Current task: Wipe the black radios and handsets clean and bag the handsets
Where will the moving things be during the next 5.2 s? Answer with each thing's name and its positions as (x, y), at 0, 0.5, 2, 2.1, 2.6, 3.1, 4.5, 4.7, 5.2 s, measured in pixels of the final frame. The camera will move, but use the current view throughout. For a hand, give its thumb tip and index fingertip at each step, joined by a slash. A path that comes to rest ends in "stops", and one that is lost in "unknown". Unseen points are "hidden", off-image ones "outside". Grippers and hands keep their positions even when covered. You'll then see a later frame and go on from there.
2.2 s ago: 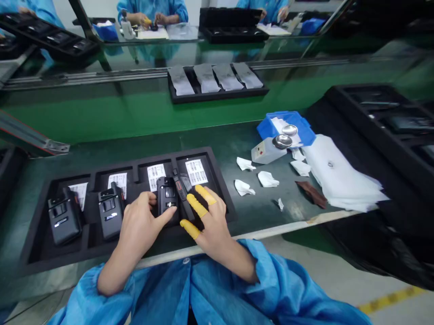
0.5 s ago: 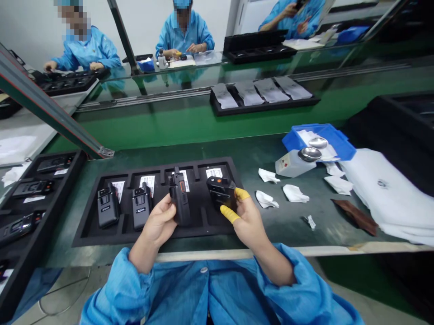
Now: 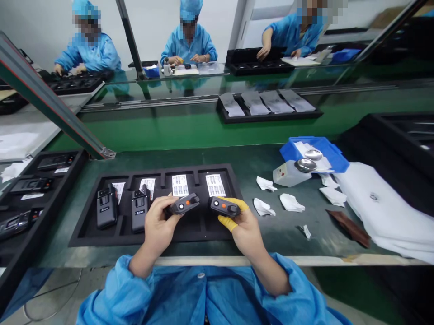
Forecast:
black handheld radio: (106, 208) (106, 208) (106, 208) (106, 208) (106, 208) (111, 201) (94, 207) (102, 205) (123, 222)
black handheld radio: (140, 209) (140, 209) (140, 209) (140, 209) (140, 209) (140, 209) (133, 203) (143, 203) (159, 209)
black handheld radio: (183, 205) (175, 195) (187, 176) (189, 176) (189, 175) (181, 178) stops
black handheld radio: (223, 207) (222, 202) hidden (217, 173) stops
left hand: (182, 208)/(178, 202) (180, 202)/(172, 192) (195, 191)/(182, 167) (197, 193)/(182, 167) (192, 190)/(180, 169) (123, 197)/(113, 185) (103, 217)/(105, 206) (115, 219)/(108, 202) (128, 223)/(118, 207)
right hand: (218, 215)/(222, 202) (227, 209)/(223, 195) unknown

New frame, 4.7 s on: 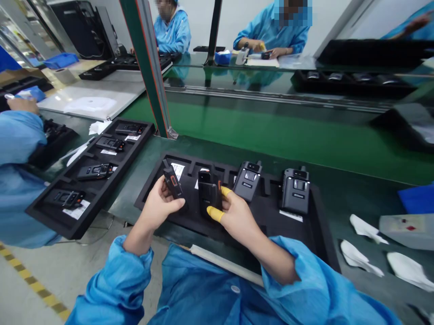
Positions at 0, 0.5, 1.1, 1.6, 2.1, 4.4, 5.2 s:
black handheld radio: (172, 181) (191, 206) (172, 193) (190, 190) (192, 185) (183, 165) (183, 165)
black handheld radio: (209, 194) (229, 208) (238, 206) (249, 205) (239, 195) (218, 178) (218, 178)
small white cleaning wipe: (359, 257) (359, 257) (359, 257) (359, 257) (359, 257) outside (405, 323)
left hand: (184, 200)/(175, 180) (192, 208)/(189, 189) (176, 186)/(176, 182) (195, 205)/(187, 173) (183, 173)/(195, 175) (267, 255)/(272, 250) outside/(380, 317)
right hand: (208, 210)/(207, 191) (219, 220)/(226, 204) (246, 208)/(234, 193) (247, 201)/(242, 200) (243, 193)/(239, 189) outside outside

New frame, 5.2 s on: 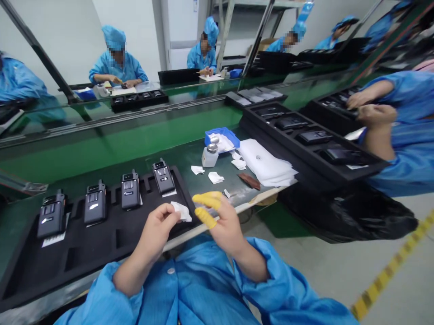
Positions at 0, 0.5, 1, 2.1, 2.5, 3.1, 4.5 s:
black handheld radio: (163, 177) (163, 177) (163, 177) (161, 189) (161, 202) (159, 204) (159, 199)
small white cleaning wipe: (182, 212) (189, 209) (204, 171) (202, 152) (165, 183) (155, 193) (157, 187)
left hand: (183, 213)/(178, 218) (191, 207)/(189, 212) (182, 187)/(179, 184) (164, 197)/(157, 172) (163, 208)/(159, 185) (160, 210)/(159, 186) (162, 206)/(158, 184)
right hand: (196, 209)/(193, 199) (194, 208)/(193, 187) (213, 172)/(204, 166) (208, 153)/(199, 151) (178, 178)/(153, 175) (167, 188)/(151, 194) (168, 180)/(159, 186)

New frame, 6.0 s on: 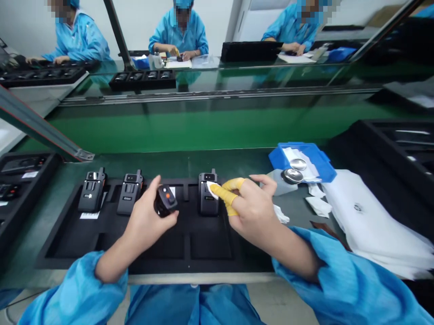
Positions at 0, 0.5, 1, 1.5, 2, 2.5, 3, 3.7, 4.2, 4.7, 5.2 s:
black handheld radio: (130, 193) (130, 193) (130, 193) (130, 193) (130, 193) (130, 193) (130, 193) (128, 201) (126, 207) (127, 218) (128, 218)
black handheld radio: (166, 200) (164, 220) (166, 219) (165, 216) (167, 217) (169, 216) (172, 217) (159, 186) stops
small white cleaning wipe: (212, 190) (161, 209) (164, 207) (181, 195) (170, 203) (181, 203) (174, 206) (195, 193) (150, 187) (116, 206) (112, 208)
left hand: (174, 208)/(160, 176) (168, 225)/(169, 198) (167, 225)/(171, 200) (167, 222)/(167, 197) (168, 221)/(168, 197) (169, 222)/(169, 198) (170, 223)/(169, 198) (155, 184)/(138, 164) (129, 214)/(124, 189) (126, 227)/(127, 199) (132, 223)/(128, 198)
right hand: (232, 195)/(214, 192) (178, 212)/(168, 215) (181, 209)/(168, 211) (196, 197)/(180, 199) (185, 215)/(180, 222) (196, 210)/(190, 219) (192, 212)/(181, 217) (211, 199)/(201, 207) (167, 190)/(150, 186) (131, 204)/(121, 210) (128, 205)/(115, 213)

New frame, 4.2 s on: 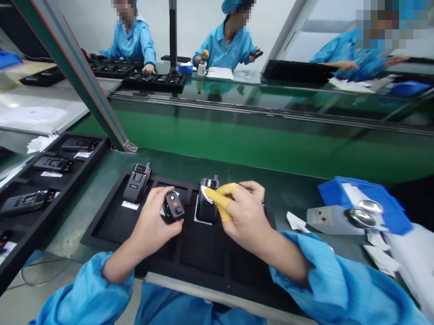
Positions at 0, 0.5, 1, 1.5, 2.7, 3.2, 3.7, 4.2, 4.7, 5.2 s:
black handheld radio: (137, 183) (137, 183) (137, 183) (137, 183) (137, 183) (137, 183) (141, 174) (132, 200) (135, 204) (131, 206)
black handheld radio: (172, 207) (171, 217) (172, 216) (172, 215) (177, 219) (176, 190) (165, 180) stops
small white cleaning wipe: (206, 193) (173, 205) (169, 206) (174, 202) (186, 208) (205, 198) (199, 186) (147, 180) (133, 193) (128, 194)
left hand: (175, 215)/(174, 189) (172, 227)/(178, 199) (177, 224)/(179, 198) (175, 222)/(178, 200) (178, 224)/(182, 202) (183, 191)/(171, 173) (153, 181)/(137, 160) (135, 209)/(134, 185) (135, 213)/(136, 188) (134, 212)/(133, 190)
right hand: (225, 201)/(206, 193) (191, 208)/(176, 211) (188, 208)/(170, 211) (192, 204)/(176, 204) (202, 220)/(194, 225) (224, 209)/(210, 208) (216, 194)/(203, 195) (164, 183)/(144, 181) (143, 194)/(137, 198) (139, 196)/(137, 201)

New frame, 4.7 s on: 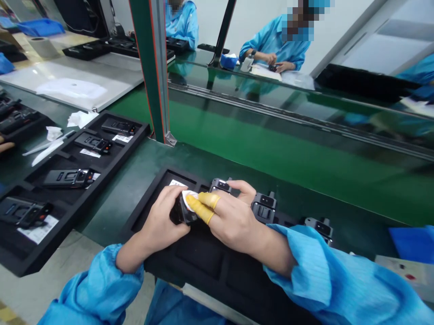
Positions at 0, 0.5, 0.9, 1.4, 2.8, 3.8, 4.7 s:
black handheld radio: (184, 209) (180, 209) (177, 215) (180, 189) (184, 184) hidden (185, 179)
small white cleaning wipe: (189, 199) (183, 198) (181, 202) (203, 175) (194, 182) (217, 182) (194, 175)
left hand: (179, 217)/(187, 191) (179, 216)/(184, 193) (180, 217)/(184, 194) (188, 183)/(172, 163) (192, 195)/(178, 166) unknown
right hand: (205, 204)/(191, 204) (199, 205)/(190, 208) (200, 208)/(186, 209) (221, 181)/(202, 175) (199, 190)/(196, 197) (235, 192)/(219, 189) (197, 181)/(193, 187)

